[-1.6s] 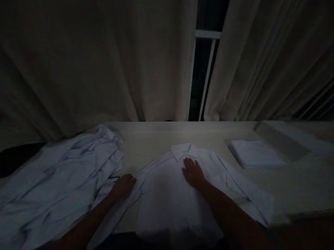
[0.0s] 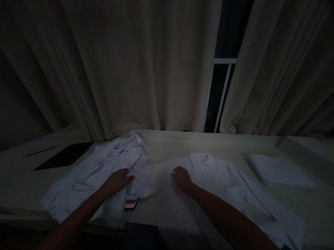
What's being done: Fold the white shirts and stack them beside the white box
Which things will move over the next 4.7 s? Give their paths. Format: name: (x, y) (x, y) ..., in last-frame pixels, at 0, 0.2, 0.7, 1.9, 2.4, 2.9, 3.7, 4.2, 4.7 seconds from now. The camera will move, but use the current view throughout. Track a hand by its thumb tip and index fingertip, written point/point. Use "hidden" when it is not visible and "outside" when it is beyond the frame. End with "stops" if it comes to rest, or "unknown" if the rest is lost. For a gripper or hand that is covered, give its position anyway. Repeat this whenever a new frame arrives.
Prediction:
white long-sleeved collared shirt: (201, 191) (204, 196) (203, 198) (199, 195) (198, 192) (198, 195) (202, 194) (197, 191) (191, 191)
left hand: (132, 176)/(131, 179) (147, 171)/(146, 177) (174, 156)/(176, 163) (165, 183)/(165, 178) (161, 188)/(161, 186) (161, 188)/(159, 186) (164, 183)/(166, 181) (162, 187)/(165, 184) (162, 189)/(165, 183)
right hand: (173, 175)/(174, 172) (168, 195)/(166, 185) (193, 193)/(190, 187) unknown

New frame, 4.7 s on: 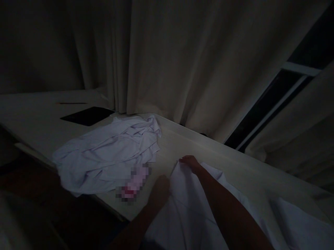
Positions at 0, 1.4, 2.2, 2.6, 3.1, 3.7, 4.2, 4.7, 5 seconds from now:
white long-sleeved collared shirt: (197, 212) (209, 221) (208, 218) (210, 222) (211, 220) (211, 221) (210, 221) (212, 223) (210, 221)
left hand: (165, 192)/(171, 187) (162, 189)/(163, 187) (169, 187)/(168, 188) (169, 188)/(167, 186) (168, 190)/(168, 188) (165, 191)/(168, 187) (165, 191)/(168, 189) (166, 191)/(169, 190) (167, 189)/(171, 187)
right hand: (179, 159)/(181, 162) outside/(266, 233) (262, 237)/(259, 226) (263, 237)/(261, 229) (264, 238)/(262, 229) (264, 237)/(262, 227) (263, 237)/(262, 228) (262, 238)/(262, 230) (260, 237)/(259, 227)

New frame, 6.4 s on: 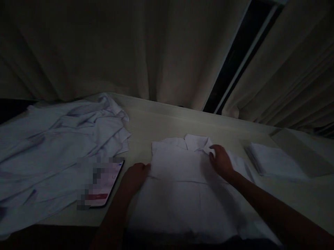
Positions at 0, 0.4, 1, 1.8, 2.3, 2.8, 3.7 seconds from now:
white long-sleeved collared shirt: (192, 185) (185, 186) (184, 184) (193, 184) (201, 185) (197, 185) (195, 185)
left hand: (151, 165)/(148, 173) (149, 179)/(145, 177) (138, 170)/(143, 162) (168, 171)/(163, 157) (202, 192)/(203, 176) stops
right hand: (210, 156)/(209, 150) (148, 145)/(155, 141) (158, 134)/(160, 133) (220, 178)/(223, 167) (257, 185)/(258, 178) (279, 229)/(290, 230) (297, 231)/(296, 237)

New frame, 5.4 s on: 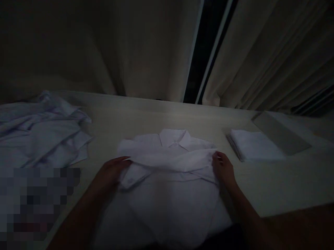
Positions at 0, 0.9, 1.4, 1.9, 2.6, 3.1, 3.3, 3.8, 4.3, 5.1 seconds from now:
white long-sleeved collared shirt: (170, 184) (178, 185) (183, 189) (187, 192) (184, 189) (179, 180) (176, 173) (179, 170) (181, 176) (180, 180)
right hand: (214, 160)/(216, 154) (223, 181)/(223, 168) (233, 182)/(228, 171) (225, 157)/(224, 150) (229, 170)/(233, 163) (231, 163)/(229, 162) (224, 155)/(225, 154) (230, 167)/(230, 158) (232, 171)/(228, 168) (215, 150)/(217, 145)

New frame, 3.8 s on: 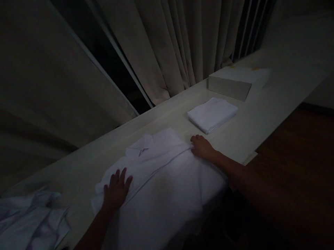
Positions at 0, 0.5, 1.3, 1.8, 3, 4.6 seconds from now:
white long-sleeved collared shirt: (153, 183) (156, 187) (157, 190) (158, 193) (158, 193) (153, 189)
left hand: (130, 180)/(125, 170) (132, 186)/(127, 175) (134, 190)/(126, 179) (134, 190)/(126, 179) (134, 187)/(123, 178) (104, 204)/(101, 197)
right hand: (193, 149)/(191, 141) (195, 152)/(193, 150) (174, 143)/(176, 136) (176, 132)/(180, 132) (167, 159)/(169, 146) (169, 161)/(168, 149)

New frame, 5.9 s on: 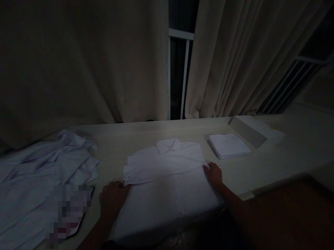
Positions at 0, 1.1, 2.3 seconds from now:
left hand: (129, 184)/(124, 188) (131, 190)/(132, 178) (135, 190)/(137, 179)
right hand: (206, 166)/(208, 165) (210, 160)/(208, 158) (193, 152)/(196, 145)

